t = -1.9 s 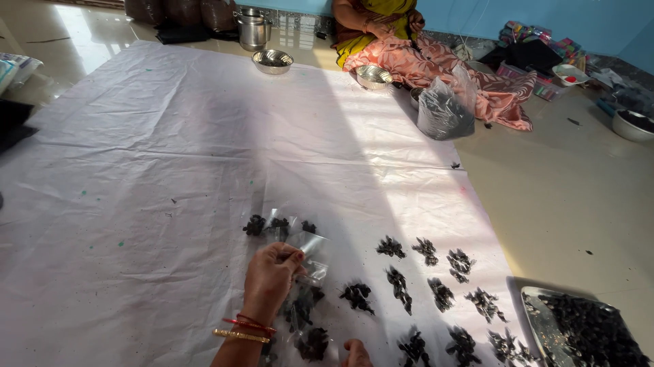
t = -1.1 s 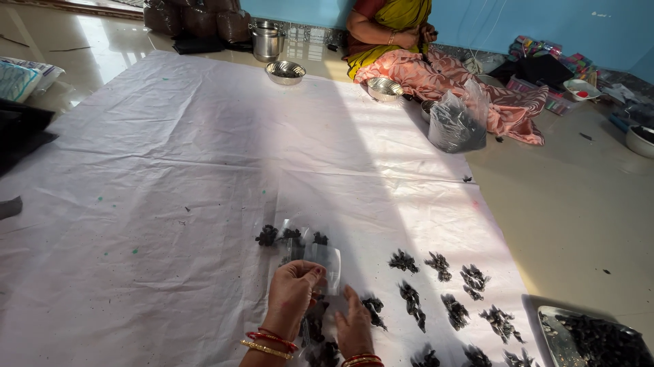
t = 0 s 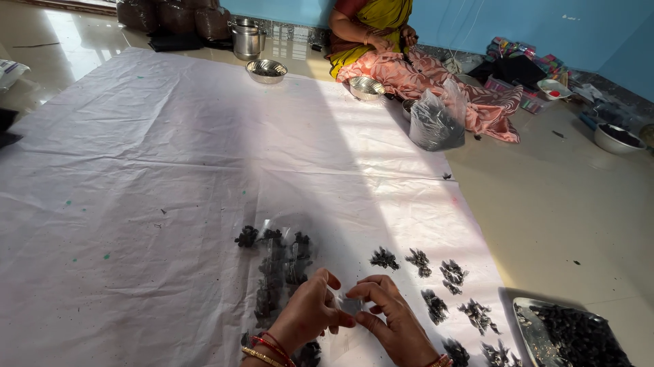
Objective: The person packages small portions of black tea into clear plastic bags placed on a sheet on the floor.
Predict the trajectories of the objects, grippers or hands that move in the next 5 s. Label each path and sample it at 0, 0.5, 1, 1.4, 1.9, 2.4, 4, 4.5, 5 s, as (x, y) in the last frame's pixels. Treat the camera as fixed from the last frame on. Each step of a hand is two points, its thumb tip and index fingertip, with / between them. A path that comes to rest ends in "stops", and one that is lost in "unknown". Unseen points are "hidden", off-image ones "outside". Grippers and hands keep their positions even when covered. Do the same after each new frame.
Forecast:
small clear plastic bag: (349, 304) (346, 320) hidden hidden hidden hidden (248, 240) (257, 239) (257, 239)
small portion of black tea: (347, 309) (347, 309) (347, 309) (359, 325) (364, 335) (368, 332) hidden hidden hidden
left hand: (353, 319)/(337, 290) (355, 298)/(332, 296) (331, 306)/(322, 316) (331, 315)/(325, 324) (348, 323)/(343, 331) (355, 327)/(359, 344) (241, 222)/(233, 230) (303, 258)/(299, 267) (365, 357)/(359, 360)
right hand: (357, 309)/(349, 301) (346, 334)/(347, 328) (374, 303)/(364, 299) (362, 338)/(348, 316) (365, 333)/(354, 321) (365, 336)/(366, 326) unknown

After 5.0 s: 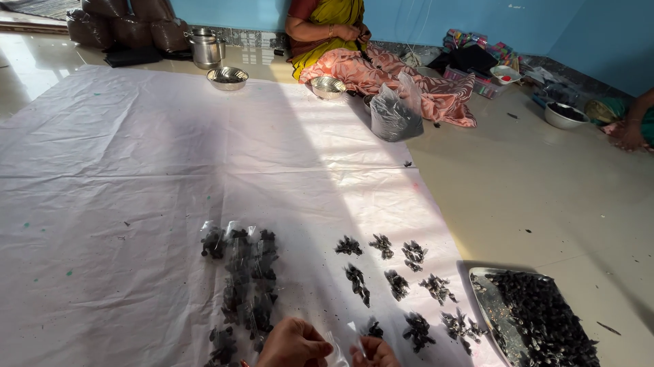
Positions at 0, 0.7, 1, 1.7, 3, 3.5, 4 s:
small clear plastic bag: (343, 347) (336, 350) hidden hidden outside (338, 363) outside
small portion of black tea: (373, 329) (373, 329) (373, 329) (363, 346) outside outside hidden
left hand: (328, 343)/(323, 347) (344, 354)/(326, 349) (323, 351)/(317, 356) (326, 352)/(314, 361) (329, 354)/(336, 364) (329, 352)/(332, 364) (328, 345)/(328, 360)

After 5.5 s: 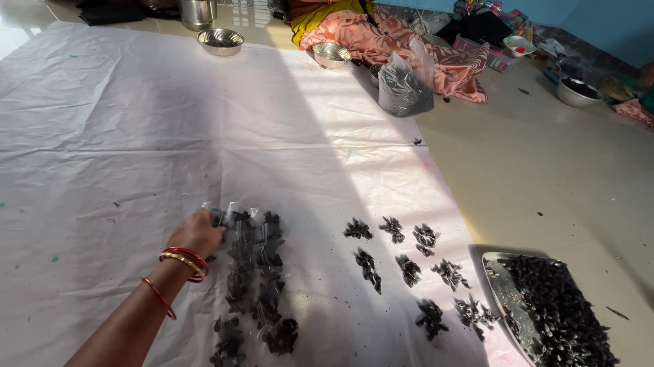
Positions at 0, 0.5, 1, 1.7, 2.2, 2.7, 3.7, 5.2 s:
left hand: (224, 230)/(207, 225) (334, 322)/(314, 320) (349, 341)/(333, 351) (356, 358)/(344, 349) (360, 356)/(347, 345) (344, 354)/(339, 357) (336, 346)/(326, 355) (333, 351)/(323, 360)

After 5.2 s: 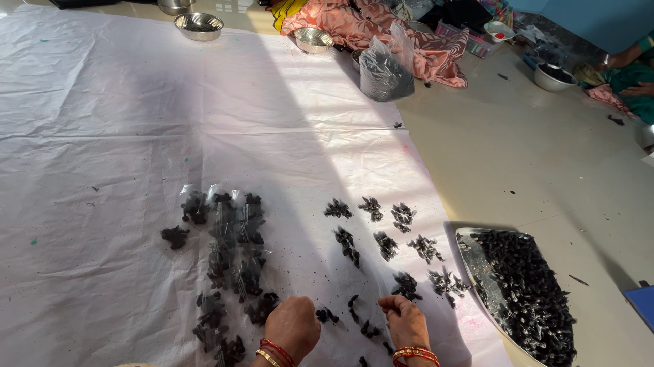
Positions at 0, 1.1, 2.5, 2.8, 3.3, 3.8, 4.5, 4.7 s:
small portion of black tea: (360, 324) (360, 324) (349, 292) (338, 299) (308, 321) (319, 323) stops
right hand: (389, 310)/(380, 304) (406, 320)/(395, 312) (346, 295)/(353, 297) (338, 284)/(337, 291) (332, 308)/(323, 299) (338, 321)/(329, 306) (332, 315)/(327, 306) (344, 311)/(334, 305)

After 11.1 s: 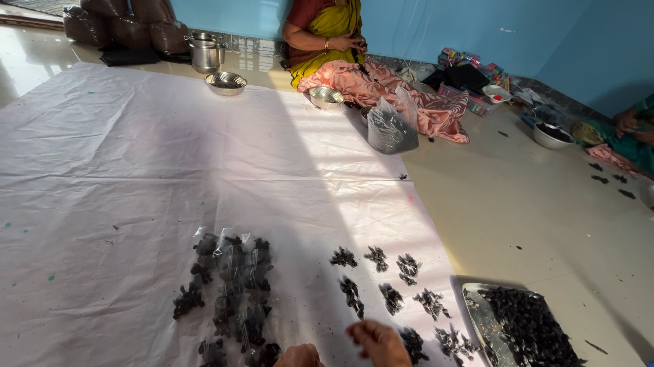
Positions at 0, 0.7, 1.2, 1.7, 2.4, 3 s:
small portion of black tea: (352, 296) (359, 336) (341, 366) outside stops
left hand: (317, 362)/(315, 361) (318, 359)/(316, 361) outside/(327, 362) outside/(326, 365) outside/(329, 362) (325, 366)/(331, 360)
right hand: (358, 322)/(353, 316) (359, 344)/(354, 329) outside/(333, 357) stops

